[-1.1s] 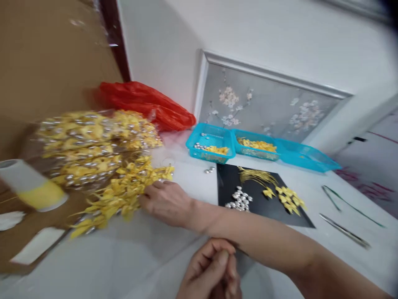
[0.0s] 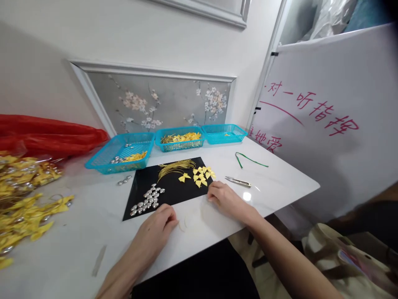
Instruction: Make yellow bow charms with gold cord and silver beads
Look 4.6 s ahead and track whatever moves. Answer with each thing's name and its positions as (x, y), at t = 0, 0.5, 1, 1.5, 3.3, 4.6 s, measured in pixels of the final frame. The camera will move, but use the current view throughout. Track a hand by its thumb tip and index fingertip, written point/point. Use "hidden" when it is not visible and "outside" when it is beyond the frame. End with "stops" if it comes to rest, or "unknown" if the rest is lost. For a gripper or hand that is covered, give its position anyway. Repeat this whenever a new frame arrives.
gold cord strand: (183, 225) (186, 199) (194, 185) (169, 177) (190, 203) (183, 210)
left hand: (177, 217)/(174, 227) (182, 198)/(180, 198) (180, 185)/(180, 187) (152, 184)/(153, 189) (152, 231)/(152, 222) (184, 210)/(182, 206)
right hand: (204, 197)/(204, 192) (194, 216)/(189, 193) (212, 188)/(211, 192) (244, 166)/(243, 162) (211, 184)/(219, 190) (189, 211)/(183, 214)

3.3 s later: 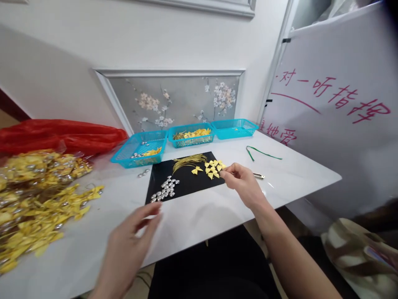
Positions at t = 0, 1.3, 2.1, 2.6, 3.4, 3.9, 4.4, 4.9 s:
gold cord strand: (202, 190) (198, 196) (192, 199) (194, 199) (191, 199) (194, 196) (196, 196) (203, 180)
left hand: (169, 212)/(168, 206) (196, 196)/(195, 193) (189, 192)/(188, 195) (197, 204)/(197, 212) (190, 199)/(179, 206) (188, 199)/(176, 205) (187, 202)/(177, 207) (184, 188)/(184, 188)
right hand: (221, 172)/(229, 177) (201, 197)/(196, 199) (200, 198)/(194, 206) (199, 193)/(191, 203) (199, 197)/(191, 205) (205, 188)/(199, 195) (209, 187)/(205, 194) (229, 169)/(223, 173)

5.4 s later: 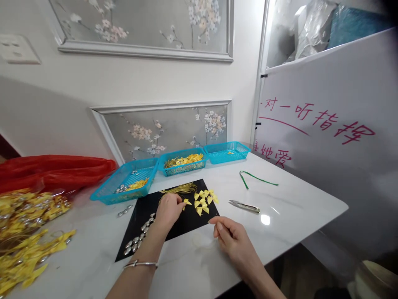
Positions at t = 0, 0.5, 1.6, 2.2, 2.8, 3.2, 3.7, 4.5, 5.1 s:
gold cord strand: (204, 238) (200, 236) (188, 251) (179, 253) (180, 261) (179, 269) (185, 251) (187, 253) (180, 253)
yellow ribbon bow: (186, 203) (187, 215) (172, 245) (171, 246) (174, 252) (174, 261) (175, 266) (176, 268) (175, 252)
left hand: (187, 196)/(185, 191) (189, 215)/(186, 213) (169, 255)/(167, 243) (168, 264)/(169, 249) (172, 262)/(169, 253) (167, 268)/(170, 259) (170, 271)/(173, 263) (170, 273)/(173, 262) (174, 256)/(176, 249)
right hand: (215, 220)/(209, 225) (210, 217)/(205, 224) (196, 245)/(191, 253) (188, 256)/(172, 259) (191, 263)/(174, 270) (191, 262)/(175, 278) (187, 264)/(172, 277) (192, 263)/(176, 276) (191, 255)/(180, 246)

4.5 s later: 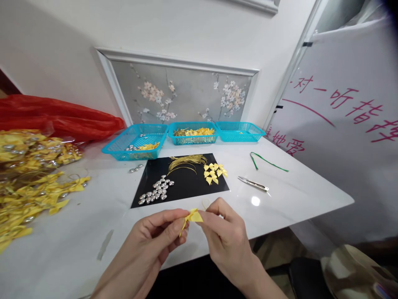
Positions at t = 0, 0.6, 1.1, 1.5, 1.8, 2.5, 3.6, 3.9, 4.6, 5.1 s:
gold cord strand: (201, 208) (194, 207) (193, 212) (204, 206) (221, 199) (188, 222) (188, 223) (186, 229) (184, 218) (183, 200)
yellow ribbon bow: (191, 218) (189, 206) (188, 204) (176, 199) (174, 203) (187, 213) (185, 216) (179, 216) (183, 213) (180, 213)
silver bead: hidden hidden hidden hidden hidden hidden hidden (161, 198) (176, 201) (178, 196)
left hand: (187, 220)/(187, 213) (188, 209)/(188, 203) (184, 207)/(185, 204) (173, 201)/(175, 201) (170, 204)/(172, 202) (189, 214)/(187, 210) (181, 214)/(188, 218) (165, 197)/(165, 195) (177, 201)/(177, 198) (178, 197)/(176, 194)
right hand: (206, 216)/(190, 224) (204, 210)/(196, 201) (202, 213)/(191, 220) (247, 189)/(243, 195) (285, 190)/(283, 191) (194, 204)/(189, 212) (198, 211)/(189, 216) (199, 211)/(192, 216) (193, 210)/(184, 210) (190, 202)/(180, 205)

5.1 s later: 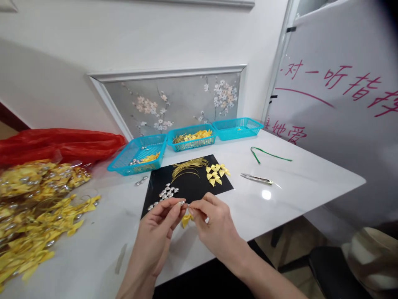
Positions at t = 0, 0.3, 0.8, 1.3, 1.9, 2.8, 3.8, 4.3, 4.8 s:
gold cord strand: (187, 207) (189, 206) (194, 205) (198, 232) (219, 209) (214, 225) (197, 242) stops
yellow ribbon bow: (186, 219) (188, 217) (194, 216) (193, 216) (192, 217) (192, 220) (190, 219) (191, 219) (193, 221)
silver bead: (182, 203) (186, 204) (192, 206) (191, 218) (191, 222) (193, 226) (194, 233) stops
left hand: (182, 204)/(180, 201) (186, 208)/(184, 202) (191, 213)/(195, 207) (189, 219)/(193, 215) (193, 221)/(191, 216) (189, 216)/(186, 220) (190, 225)/(185, 220) (189, 226)/(185, 222) (190, 227)/(189, 224)
right hand: (194, 208)/(186, 211) (195, 207)/(186, 209) (198, 205)/(193, 209) (214, 192)/(210, 198) (281, 182)/(280, 187) (244, 202)/(245, 200) (212, 226)/(198, 230) (212, 226)/(198, 234) (215, 226)/(199, 230)

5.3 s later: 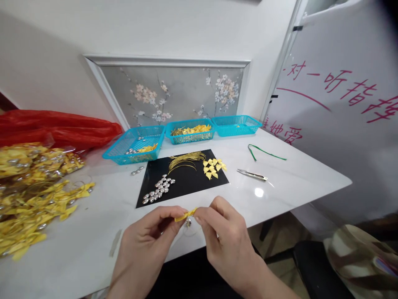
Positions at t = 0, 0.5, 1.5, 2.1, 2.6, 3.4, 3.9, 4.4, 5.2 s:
gold cord strand: (190, 230) (190, 231) (189, 231) (193, 189) (199, 185) (187, 213) (187, 210) (189, 205) (189, 205)
yellow ribbon bow: (187, 215) (187, 219) (185, 218) (192, 210) (190, 215) (189, 213) (186, 211) (186, 210) (185, 206)
silver bead: (188, 223) (187, 224) (187, 224) (186, 223) (189, 223) (189, 223) (187, 220) (184, 217) (183, 215)
left hand: (183, 219)/(183, 218) (181, 219)/(169, 216) (181, 215)/(174, 202) (189, 211)/(193, 212) (186, 213)/(189, 217) (184, 213)/(188, 214) (188, 215)/(185, 206) (180, 220)/(180, 212) (185, 215)/(173, 208)
right hand: (207, 215)/(192, 221) (202, 218)/(190, 226) (193, 212)/(184, 221) (196, 153)/(195, 153) unknown

